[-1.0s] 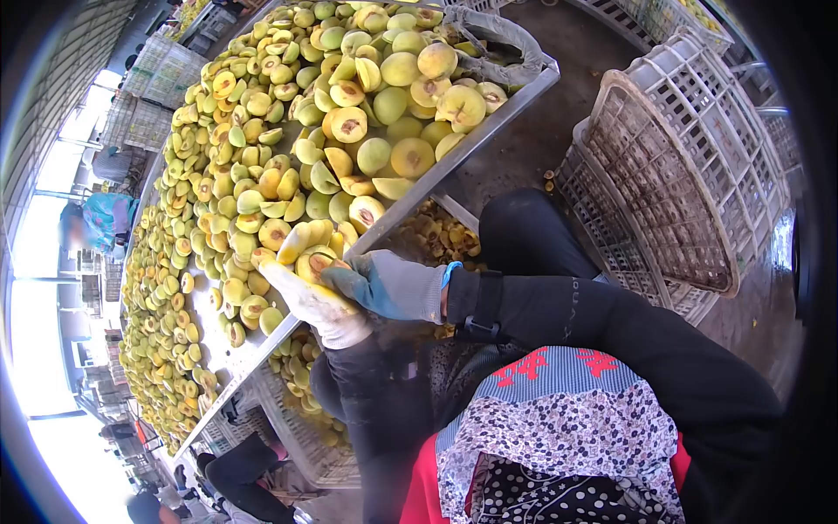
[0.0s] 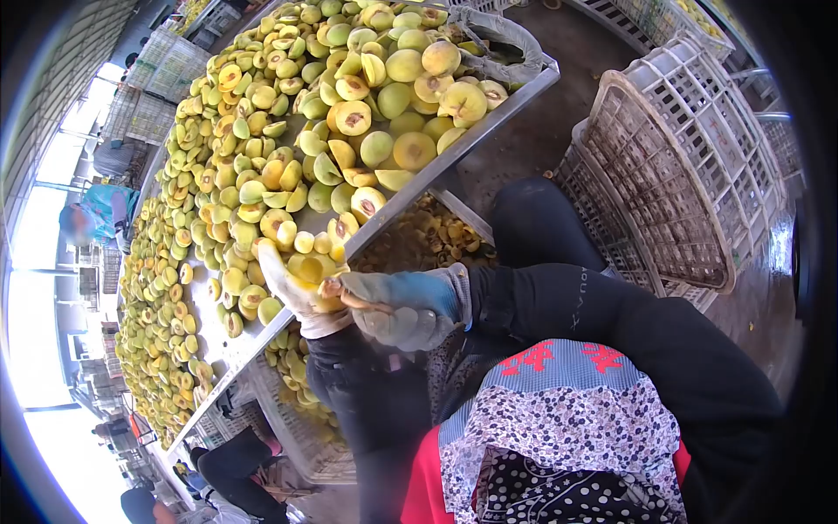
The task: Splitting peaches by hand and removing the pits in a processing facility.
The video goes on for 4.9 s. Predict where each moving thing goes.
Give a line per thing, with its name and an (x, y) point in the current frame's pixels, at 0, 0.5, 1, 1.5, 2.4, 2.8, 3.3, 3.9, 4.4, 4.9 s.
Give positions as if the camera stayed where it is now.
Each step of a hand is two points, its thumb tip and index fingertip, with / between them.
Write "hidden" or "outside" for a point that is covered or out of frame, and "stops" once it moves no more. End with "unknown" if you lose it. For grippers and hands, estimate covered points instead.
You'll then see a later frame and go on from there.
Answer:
yellow peach half: (310, 270) (225, 310) hidden hidden hidden hidden hidden hidden hidden hidden
yellow peach half: (343, 231) (343, 231) (336, 218) (336, 239) (348, 253) (327, 256) hidden hidden hidden hidden
yellow peach half: (276, 225) (276, 225) (276, 225) (276, 225) (276, 225) (276, 225) (276, 225) (279, 223) (321, 249) (316, 257)
small pitting knife: (351, 297) (353, 237) (370, 210) (357, 241) (352, 263) (357, 287) (341, 255) (335, 244) (352, 252) (351, 256)
left hand: (263, 250)/(287, 231) (246, 291)/(238, 290) (324, 212)/(313, 195) (319, 231)/(317, 212) (308, 228)/(339, 225) (284, 236)/(306, 239) (232, 324)/(206, 330) (279, 227)/(267, 216) (271, 241)/(305, 213) (267, 250)/(298, 219)
right hand: (349, 283)/(388, 324) (359, 253)/(352, 275) (359, 228)/(350, 233) (348, 253)/(357, 265) (353, 269)/(375, 301) (356, 263)/(389, 308) (351, 255)/(377, 310) (354, 273)/(341, 269) (350, 269)/(355, 266) (344, 267)/(349, 270)

